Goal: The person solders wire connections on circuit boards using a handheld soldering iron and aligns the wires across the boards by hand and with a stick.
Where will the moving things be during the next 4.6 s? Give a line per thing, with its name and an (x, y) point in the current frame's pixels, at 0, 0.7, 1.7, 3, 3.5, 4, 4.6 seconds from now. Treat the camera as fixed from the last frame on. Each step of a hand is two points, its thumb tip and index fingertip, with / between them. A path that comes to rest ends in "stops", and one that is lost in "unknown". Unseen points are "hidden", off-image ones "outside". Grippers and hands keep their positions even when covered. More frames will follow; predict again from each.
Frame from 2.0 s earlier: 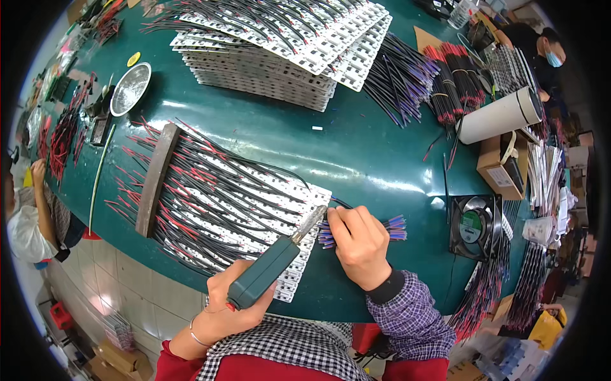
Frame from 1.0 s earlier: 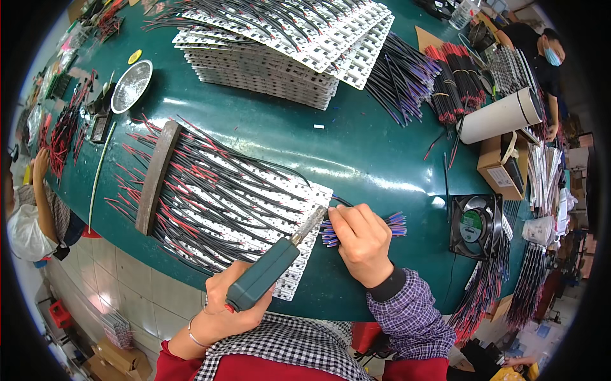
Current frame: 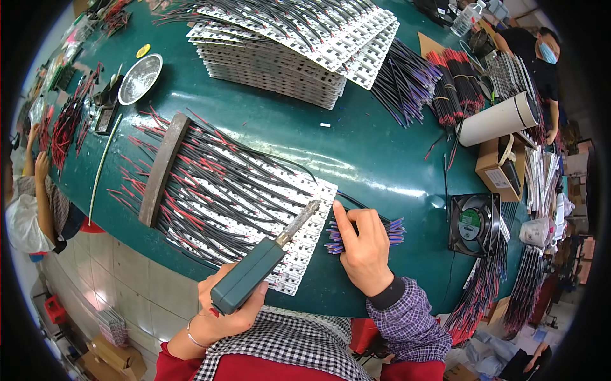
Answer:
dark green soldering gun: (256, 267) (265, 267) (266, 271) (271, 271) (274, 271) (256, 277) (257, 275)
handful of black wires with purple ends: (366, 234) (365, 235) (365, 235) (364, 234) (365, 234) (364, 236) (361, 246)
left hand: (261, 288)/(258, 271) (267, 288)/(265, 272) (264, 290)/(262, 278) (268, 291)/(265, 275) (269, 291)/(263, 277) (262, 295)/(259, 283) (260, 296)/(258, 283)
right hand: (346, 232)/(339, 205) (340, 232)/(337, 217) (339, 231)/(336, 216) (339, 232)/(336, 218) (338, 233)/(335, 218) (340, 235)/(336, 218) (342, 244)/(332, 220)

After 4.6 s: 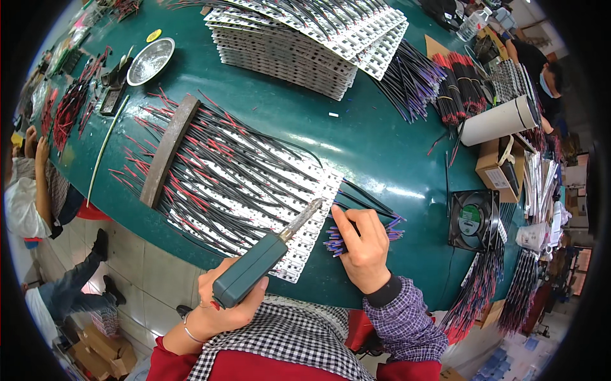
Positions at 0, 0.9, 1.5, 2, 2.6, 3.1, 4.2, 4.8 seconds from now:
dark green soldering gun: (259, 261) (270, 264) (264, 268) (271, 270) (258, 274) (258, 275) (274, 268) (259, 272)
left hand: (261, 283)/(260, 268) (269, 283)/(264, 271) (264, 286)/(262, 274) (267, 289)/(263, 273) (262, 293)/(261, 283) (260, 293)/(258, 278) (270, 287)/(270, 271) (259, 291)/(260, 280)

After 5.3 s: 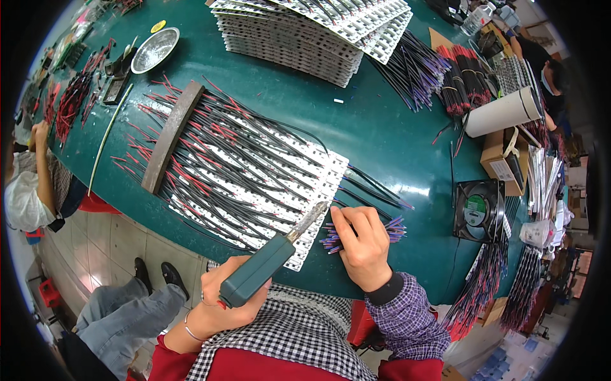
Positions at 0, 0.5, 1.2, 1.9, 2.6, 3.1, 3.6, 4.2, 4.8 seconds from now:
dark green soldering gun: (265, 262) (269, 263) (262, 266) (269, 268) (240, 271) (257, 271) (264, 273) (257, 277) (263, 278)
handful of black wires with purple ends: (363, 234) (363, 234) (364, 234) (364, 235) (361, 245) stops
left hand: (265, 282)/(264, 267) (266, 284)/(264, 268) (261, 285)/(262, 274) (264, 289)/(260, 271) (253, 294)/(250, 280) (260, 291)/(259, 278) (263, 292)/(261, 278) (259, 294)/(257, 283) (259, 297)/(257, 284)

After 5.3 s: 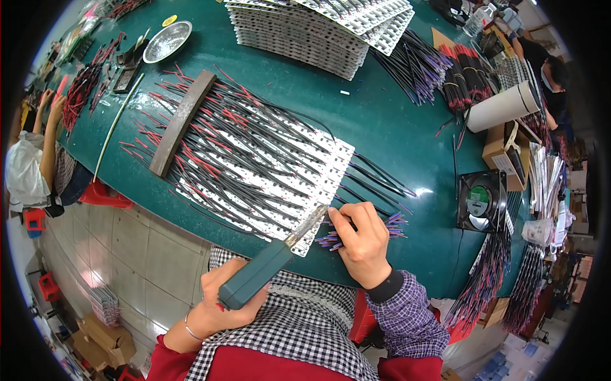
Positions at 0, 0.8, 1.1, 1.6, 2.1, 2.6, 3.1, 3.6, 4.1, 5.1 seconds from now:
dark green soldering gun: (264, 266) (254, 266) (261, 268) (265, 268) (258, 270) (263, 272) (254, 274) (245, 272) (257, 278) (256, 281)
handful of black wires with purple ends: (363, 231) (360, 243) (360, 243) (360, 243) (359, 244) (359, 243) (358, 244) (360, 251) (354, 250) (353, 251)
left hand: (261, 285)/(259, 274) (257, 287)/(257, 274) (261, 288)/(259, 275) (263, 288)/(258, 274) (260, 290)/(257, 280) (261, 293)/(256, 280) (255, 293)/(253, 284) (250, 293)/(248, 280) (257, 297)/(254, 284) (255, 298)/(253, 286)
right hand: (342, 231)/(335, 210) (340, 237)/(331, 213) (340, 239)/(333, 218) (342, 244)/(332, 219) (338, 236)/(332, 220) (339, 240)/(332, 221) (335, 237)/(331, 221) (337, 244)/(329, 215) (332, 247)/(326, 230) (332, 246)/(327, 230)

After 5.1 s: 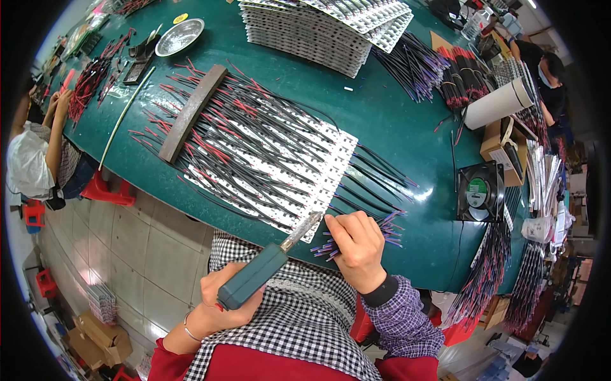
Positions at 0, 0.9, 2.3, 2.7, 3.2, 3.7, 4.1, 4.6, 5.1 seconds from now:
dark green soldering gun: (261, 269) (246, 271) (254, 246) (272, 245) (267, 239) (244, 228) (231, 217) (215, 201) (231, 209)
handful of black wires with purple ends: (357, 239) (357, 240) (435, 184) (430, 163) (424, 140) (416, 118) (416, 68) (411, 63) (417, 58)
left hand: (259, 287)/(257, 273) (251, 291)/(248, 279) (263, 276)/(249, 258) (280, 277)/(263, 257) (277, 273)/(261, 253) (266, 257)/(256, 242) (250, 248)/(243, 237) (234, 225)/(232, 238) (250, 235)/(243, 223)
right hand: (336, 235)/(331, 218) (334, 236)/(330, 219) (431, 151)/(429, 142) (444, 155)/(436, 146) (430, 161)/(424, 152) (413, 117)/(409, 111) (406, 61)/(408, 47) (401, 55)/(400, 43) (404, 53)/(403, 53)

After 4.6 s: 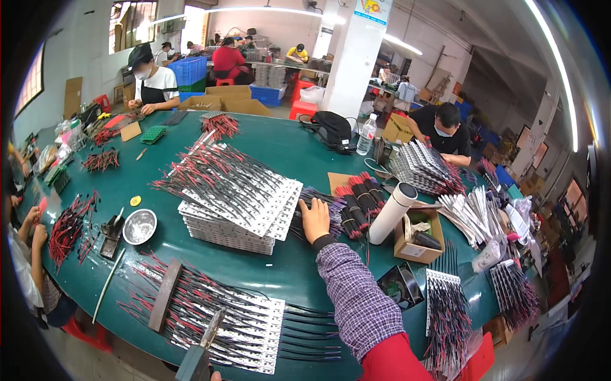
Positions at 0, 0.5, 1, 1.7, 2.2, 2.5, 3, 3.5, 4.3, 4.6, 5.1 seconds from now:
dark green soldering gun: (197, 356) (210, 361) (222, 354) (223, 358) (230, 357) (235, 365) (244, 363) (231, 352) (202, 369) (202, 372) (201, 379)
handful of black wires with purple ends: (315, 211) (319, 205) hidden hidden (351, 246) (347, 272) (338, 284) (345, 292) (348, 286) (351, 284) (341, 327)
left hand: (215, 370)/(216, 379) (229, 376)/(221, 369) (236, 370)/(222, 358) (236, 374)/(221, 359) (240, 375)/(224, 359) outside/(232, 366) (255, 380)/(244, 369) (245, 372)/(242, 362) outside/(212, 373) outside/(217, 377) outside
right hand: (306, 208)/(303, 198) (307, 206)/(307, 206) (321, 204)/(319, 200) (324, 205)/(325, 203) (346, 225)/(347, 226) (346, 249)/(345, 255) (335, 264)/(331, 271) (336, 275)/(333, 283) (333, 286)/(342, 288) (342, 287)/(342, 287) (324, 326)/(321, 323)

